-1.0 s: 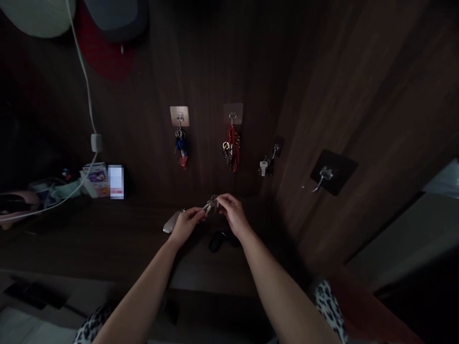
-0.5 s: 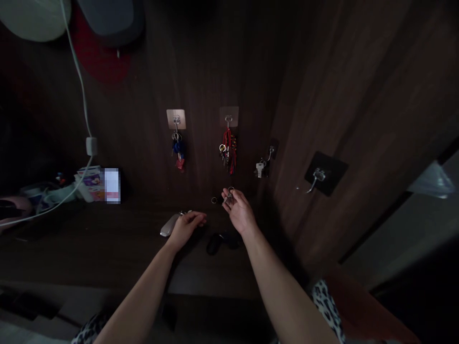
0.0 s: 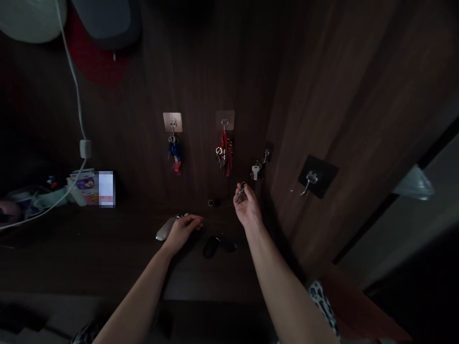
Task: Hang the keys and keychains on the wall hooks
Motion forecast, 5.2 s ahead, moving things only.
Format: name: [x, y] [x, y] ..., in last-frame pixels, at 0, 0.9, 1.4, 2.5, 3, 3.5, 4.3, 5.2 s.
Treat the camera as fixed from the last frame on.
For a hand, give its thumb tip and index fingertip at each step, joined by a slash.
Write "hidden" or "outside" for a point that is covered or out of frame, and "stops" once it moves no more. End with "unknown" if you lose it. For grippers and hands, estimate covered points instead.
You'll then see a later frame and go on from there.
bunch of silver keys: [241, 193] [253, 168] stops
small black key fob with metal ring: [213, 203] [213, 203] [213, 203] [213, 203] [213, 203] [218, 213] [221, 218] [211, 226]
left hand: [200, 219]/[204, 220] [202, 220]/[204, 221] [202, 220]/[205, 221] [202, 221]/[205, 224] [200, 218]/[204, 225] [200, 219]/[204, 225] [164, 210]/[159, 203] [207, 227]/[210, 224]
right hand: [244, 187]/[246, 186] [256, 163]/[255, 161] [256, 170]/[254, 171] [238, 200]/[241, 198] [219, 213]/[218, 202] [221, 211]/[219, 207] [216, 220]/[216, 218] [215, 222]/[213, 225]

